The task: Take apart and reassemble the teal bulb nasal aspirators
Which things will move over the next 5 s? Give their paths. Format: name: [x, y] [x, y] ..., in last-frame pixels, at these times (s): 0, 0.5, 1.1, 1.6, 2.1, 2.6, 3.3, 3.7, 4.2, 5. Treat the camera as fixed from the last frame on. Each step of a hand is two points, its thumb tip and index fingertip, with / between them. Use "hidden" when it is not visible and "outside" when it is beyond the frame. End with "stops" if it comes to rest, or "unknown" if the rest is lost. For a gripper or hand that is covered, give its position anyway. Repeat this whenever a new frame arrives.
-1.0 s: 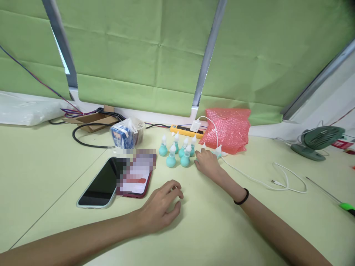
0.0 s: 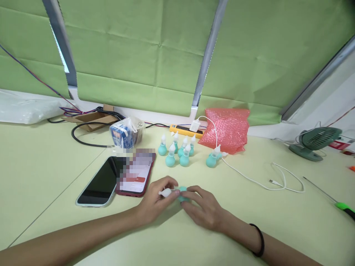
teal aspirator bulb: [183, 194] [189, 198] [195, 189] [195, 188] [191, 201] [191, 200] [193, 201] stops
white aspirator nozzle tip: [166, 193] [165, 196] [171, 184] [176, 185] hidden hidden hidden hidden hidden hidden
clear plastic aspirator chamber: [174, 194] [179, 196] [185, 185] [187, 178] [181, 186] [182, 186] [182, 186] [183, 188] [182, 186] [184, 185]
left hand: [179, 191]/[178, 188] [177, 189]/[166, 204] [174, 180]/[171, 189] [177, 193]/[181, 185] [178, 188]/[178, 196] [179, 192]/[178, 186] [179, 192]/[182, 188] [180, 190]/[183, 190] [177, 189]/[182, 188] [178, 187]/[180, 187]
right hand: [189, 203]/[182, 204] [188, 202]/[181, 193] [192, 193]/[189, 184] [191, 186]/[190, 187] [188, 193]/[186, 201] [187, 190]/[185, 199] [188, 188]/[186, 200] [188, 189]/[188, 202] [188, 189]/[187, 200] [190, 186]/[186, 198]

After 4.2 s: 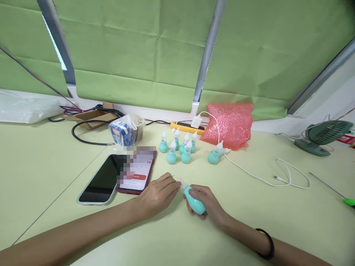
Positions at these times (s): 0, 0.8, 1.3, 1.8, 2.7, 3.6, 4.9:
teal aspirator bulb: [195, 201] [197, 199] [196, 198] [195, 199] [203, 188] [193, 212] [205, 162]
clear plastic aspirator chamber: [183, 185] [185, 184] [184, 183] [183, 184] [190, 174] [178, 210] hidden
left hand: [178, 188]/[183, 187] [179, 187]/[181, 187] [175, 187]/[180, 186] [176, 188]/[177, 191] [174, 184]/[173, 189] [186, 193]/[170, 212] [176, 188]/[179, 188]
right hand: [189, 188]/[188, 200] [191, 185]/[188, 197] [190, 185]/[187, 198] [188, 187]/[192, 199] [198, 177]/[194, 187] [184, 220]/[181, 222] [204, 164]/[207, 155]

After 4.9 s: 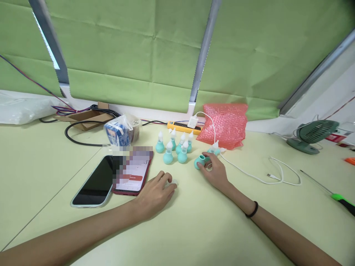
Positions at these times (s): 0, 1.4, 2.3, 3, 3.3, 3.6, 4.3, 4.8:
teal aspirator bulb: [211, 153] [199, 181] [195, 212] [200, 195] [199, 191] [194, 199] [192, 207] [192, 206]
white aspirator nozzle tip: [215, 146] [191, 175] [177, 193] [176, 186] hidden hidden hidden hidden
clear plastic aspirator chamber: hidden hidden [185, 212] [191, 187] [191, 183] [184, 189] stops
left hand: [171, 188]/[175, 188] [171, 186]/[177, 179] [183, 206]/[174, 220] [173, 192]/[175, 187] [177, 191]/[176, 186] [182, 194]/[180, 198] [180, 194]/[182, 201] [179, 195]/[180, 196]
right hand: [200, 164]/[202, 154] [197, 185]/[189, 185] [192, 219]/[191, 225] [194, 196]/[185, 198] [194, 193]/[188, 180] [186, 200]/[184, 183] [186, 202]/[183, 188] [187, 198]/[185, 184]

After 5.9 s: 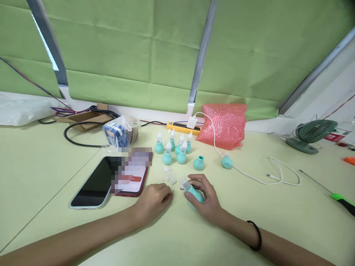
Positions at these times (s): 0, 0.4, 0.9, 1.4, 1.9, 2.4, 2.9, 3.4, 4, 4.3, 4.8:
teal aspirator bulb: [195, 197] [191, 204] [190, 215] [200, 180] [189, 171] stops
teal aspirator bulb: [227, 162] [227, 162] [227, 162] [227, 162] [227, 162] [227, 162] [226, 160] [230, 152] [198, 220] [199, 217] [196, 209]
white aspirator nozzle tip: hidden hidden hidden hidden hidden hidden hidden [225, 135] [174, 205] [174, 201] [172, 179]
clear plastic aspirator chamber: [185, 185] [174, 198] [174, 212] [177, 208] [178, 193] [175, 187] hidden hidden [171, 187] stops
clear plastic aspirator chamber: hidden hidden hidden hidden hidden hidden hidden [226, 143] [185, 213] [183, 213] [184, 200]
left hand: [169, 193]/[170, 199] [175, 205]/[172, 204] [182, 204]/[169, 222] [182, 208]/[173, 207] [171, 193]/[178, 189] [168, 190]/[175, 190] [184, 226]/[198, 211] [177, 207]/[185, 196] [181, 205]/[171, 218] [174, 186]/[169, 214] [169, 184]/[177, 176]
right hand: [187, 192]/[188, 180] [180, 208]/[179, 197] [179, 227]/[181, 219] [193, 183]/[193, 175] [192, 173]/[191, 169] [204, 159]/[207, 148] [223, 157]/[224, 155] [224, 153]/[228, 142] [193, 221]/[182, 205] [192, 223]/[181, 207] [189, 212]/[182, 195]

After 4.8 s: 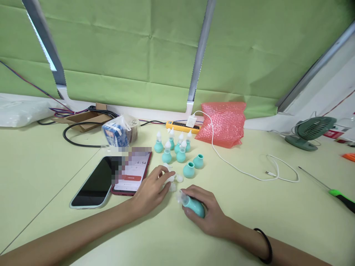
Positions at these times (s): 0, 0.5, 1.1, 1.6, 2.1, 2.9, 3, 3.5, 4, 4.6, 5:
teal aspirator bulb: [195, 207] [191, 214] [191, 213] [191, 209] [193, 210] [194, 207] [195, 204] [192, 223] [197, 224] [199, 176] [207, 177]
clear plastic aspirator chamber: [183, 198] [183, 195] [185, 194] [186, 191] [185, 192] [183, 191] [181, 196] [174, 216] [176, 214] [176, 189] [179, 188]
left hand: [168, 183]/[176, 174] [183, 198]/[182, 196] [183, 196]/[187, 201] [183, 197]/[184, 197] [183, 196]/[182, 201] [169, 186]/[176, 184] [171, 189]/[178, 184] [188, 212]/[170, 227] [181, 197]/[169, 218] [168, 195]/[178, 192] [175, 201]/[176, 201]
right hand: [188, 209]/[181, 193] [184, 206]/[184, 200] [186, 205]/[188, 199] [185, 202]/[186, 195] [186, 201]/[185, 197] [185, 200]/[182, 194] [182, 205]/[182, 201] [178, 234]/[181, 226] [186, 228]/[183, 221] [205, 168]/[202, 164] [200, 172]/[199, 175]

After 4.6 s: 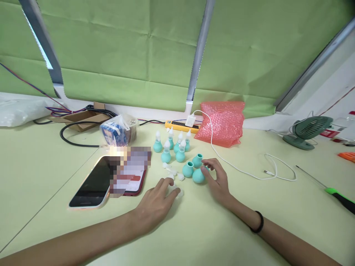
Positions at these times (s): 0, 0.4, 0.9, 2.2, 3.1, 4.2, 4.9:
teal aspirator bulb: [199, 175] [207, 177] [206, 170] [202, 171] stops
teal aspirator bulb: [180, 157] [180, 157] [180, 157] [202, 155] [188, 219] [190, 216] [189, 215]
white aspirator nozzle tip: [183, 144] [183, 144] [183, 144] [231, 136] [166, 179] [157, 164] [157, 164]
left hand: [167, 195]/[177, 191] [174, 200]/[175, 201] [176, 208]/[184, 201] [169, 210]/[174, 204] [173, 181]/[170, 180] [182, 194]/[182, 201] [178, 199]/[183, 197]
right hand: [204, 168]/[202, 163] [199, 172]/[199, 174] [201, 171]/[199, 165] [202, 161]/[207, 149] [189, 233]/[175, 232] [187, 198]/[191, 195] [186, 195]/[191, 195]

